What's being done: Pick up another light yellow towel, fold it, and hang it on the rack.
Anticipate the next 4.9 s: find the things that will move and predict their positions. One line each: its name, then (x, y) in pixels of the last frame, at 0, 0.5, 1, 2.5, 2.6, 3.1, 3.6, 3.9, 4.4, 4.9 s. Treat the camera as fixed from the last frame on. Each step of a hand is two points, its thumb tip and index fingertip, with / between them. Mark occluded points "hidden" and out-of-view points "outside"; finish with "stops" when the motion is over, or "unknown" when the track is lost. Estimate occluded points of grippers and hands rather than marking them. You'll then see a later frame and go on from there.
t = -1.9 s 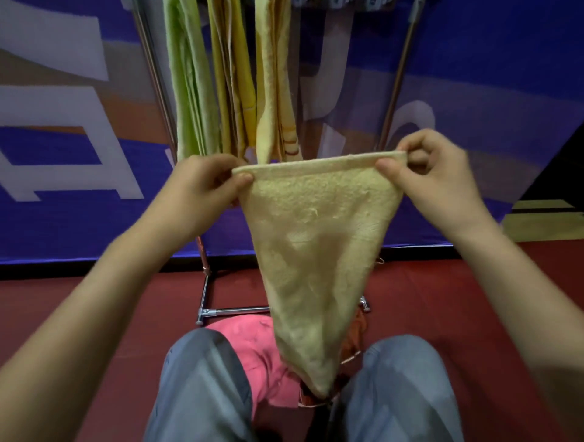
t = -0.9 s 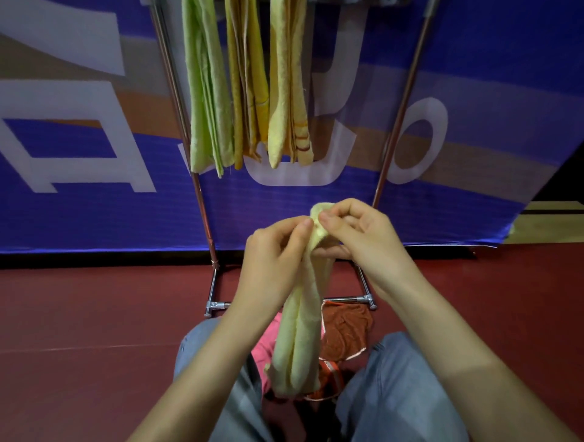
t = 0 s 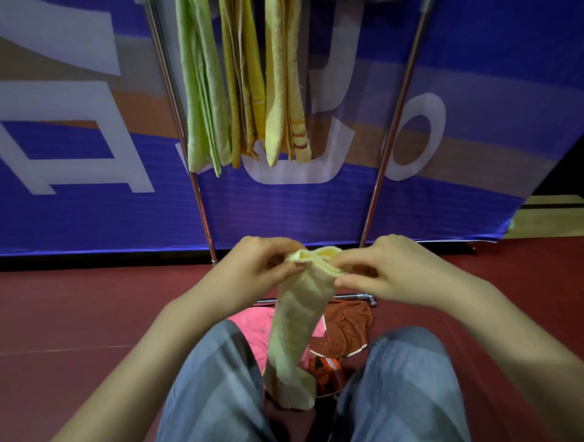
light yellow towel: (297, 324) (303, 328) (323, 314) (314, 299) (315, 298) (298, 266) (330, 311) (323, 302) (302, 285) (349, 301)
left hand: (312, 264)/(315, 257) (308, 270)/(314, 266) (311, 260)/(326, 252) (330, 207)/(317, 219) (340, 215)/(317, 225) (281, 134)/(271, 146) (332, 227)/(328, 259) (348, 231)/(318, 264) (262, 233)/(266, 267) (341, 206)/(355, 235)
right hand: (330, 285)/(328, 272) (338, 283)/(343, 279) (353, 249)/(348, 246) (319, 247)/(318, 243) (316, 244)/(315, 244) (318, 282)/(309, 293) (314, 261)/(311, 275) (338, 273)/(310, 286) (341, 247)/(323, 260) (342, 210)/(324, 225)

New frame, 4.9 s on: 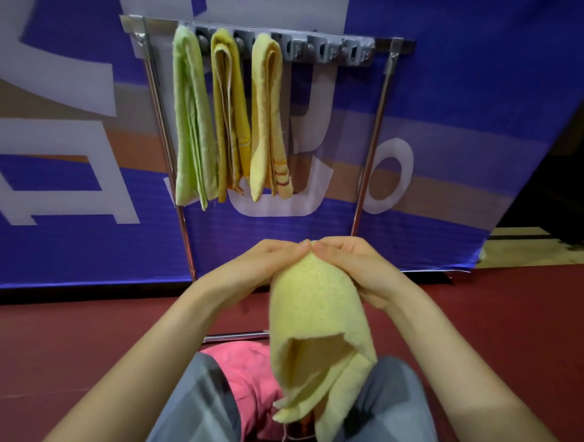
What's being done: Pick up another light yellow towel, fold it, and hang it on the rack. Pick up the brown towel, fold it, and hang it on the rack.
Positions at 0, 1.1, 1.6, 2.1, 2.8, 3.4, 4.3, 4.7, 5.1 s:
light yellow towel: (318, 328) hidden hidden hidden (291, 143) stops
brown towel with orange border: (329, 360) (329, 360) (329, 360) (329, 360) (329, 360) (329, 360) (329, 360) (302, 339) (300, 335)

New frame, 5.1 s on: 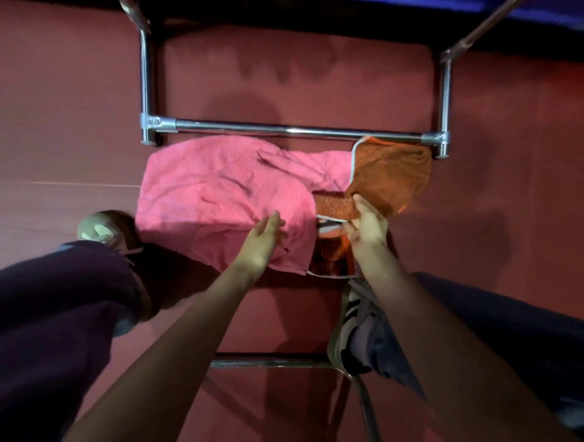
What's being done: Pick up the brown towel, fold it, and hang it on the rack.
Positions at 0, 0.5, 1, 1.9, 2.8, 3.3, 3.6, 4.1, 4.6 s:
brown towel with orange border: (374, 187) outside hidden hidden hidden hidden hidden hidden hidden
left hand: (277, 211)/(289, 221) (568, 342)/(483, 173) unknown

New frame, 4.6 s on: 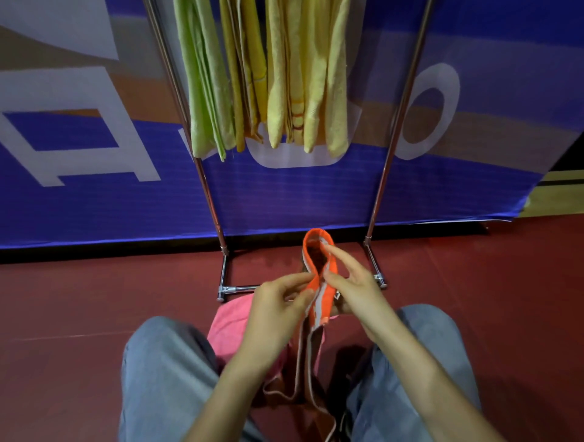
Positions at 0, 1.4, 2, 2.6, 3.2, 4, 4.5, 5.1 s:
brown towel with orange border: (308, 342) (309, 337) (328, 268) (308, 300) (300, 297) (308, 307) (298, 280) (343, 319)
left hand: (309, 291)/(316, 274) (269, 289)/(290, 274) (263, 203)/(277, 198) (298, 238)/(312, 226) (289, 252)/(298, 225) (306, 204)/(297, 216) (294, 158)/(270, 165) (332, 238)/(335, 256)
right hand: (322, 272)/(315, 245) (356, 309)/(355, 307) (362, 187)/(365, 187) (311, 236)/(317, 242) (321, 258)/(323, 226) (302, 270)/(299, 258) (322, 298)/(309, 295) (340, 266)/(320, 277)

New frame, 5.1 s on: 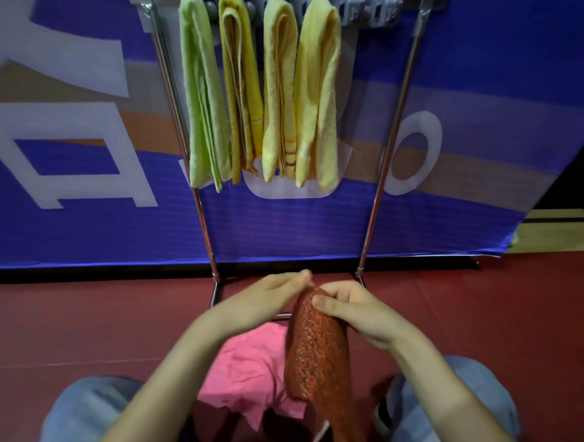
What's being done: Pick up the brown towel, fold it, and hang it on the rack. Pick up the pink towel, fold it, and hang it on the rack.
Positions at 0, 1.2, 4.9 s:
brown towel with orange border: (319, 355) (335, 320) (341, 141)
left hand: (312, 274)/(317, 290) (335, 242)/(339, 264) (255, 273)/(269, 287)
right hand: (316, 303)/(299, 312) (347, 257)/(309, 264) (297, 255)/(293, 255)

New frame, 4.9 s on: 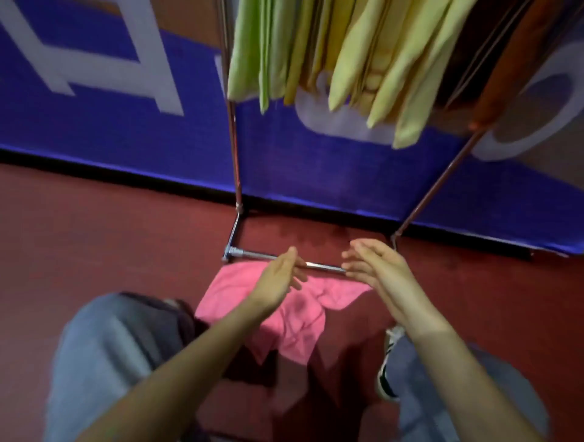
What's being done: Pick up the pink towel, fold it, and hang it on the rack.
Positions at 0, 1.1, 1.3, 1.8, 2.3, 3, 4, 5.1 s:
pink towel: (292, 319) (279, 320) (282, 321) (296, 323) (319, 371) (296, 362) (311, 407) outside
left hand: (293, 247)/(306, 267) (289, 328)/(286, 339) (287, 327)/(286, 337) (299, 291)/(303, 293) (333, 304)/(330, 277) (313, 310)/(289, 275) (334, 373)/(309, 322) (273, 345)/(277, 370)
right hand: (355, 241)/(352, 242) (323, 322)/(316, 320) (329, 322)/(322, 320) (314, 313)/(314, 302) (343, 303)/(343, 317) (312, 400)/(305, 372) (333, 364)/(355, 318) (309, 424)/(315, 414)

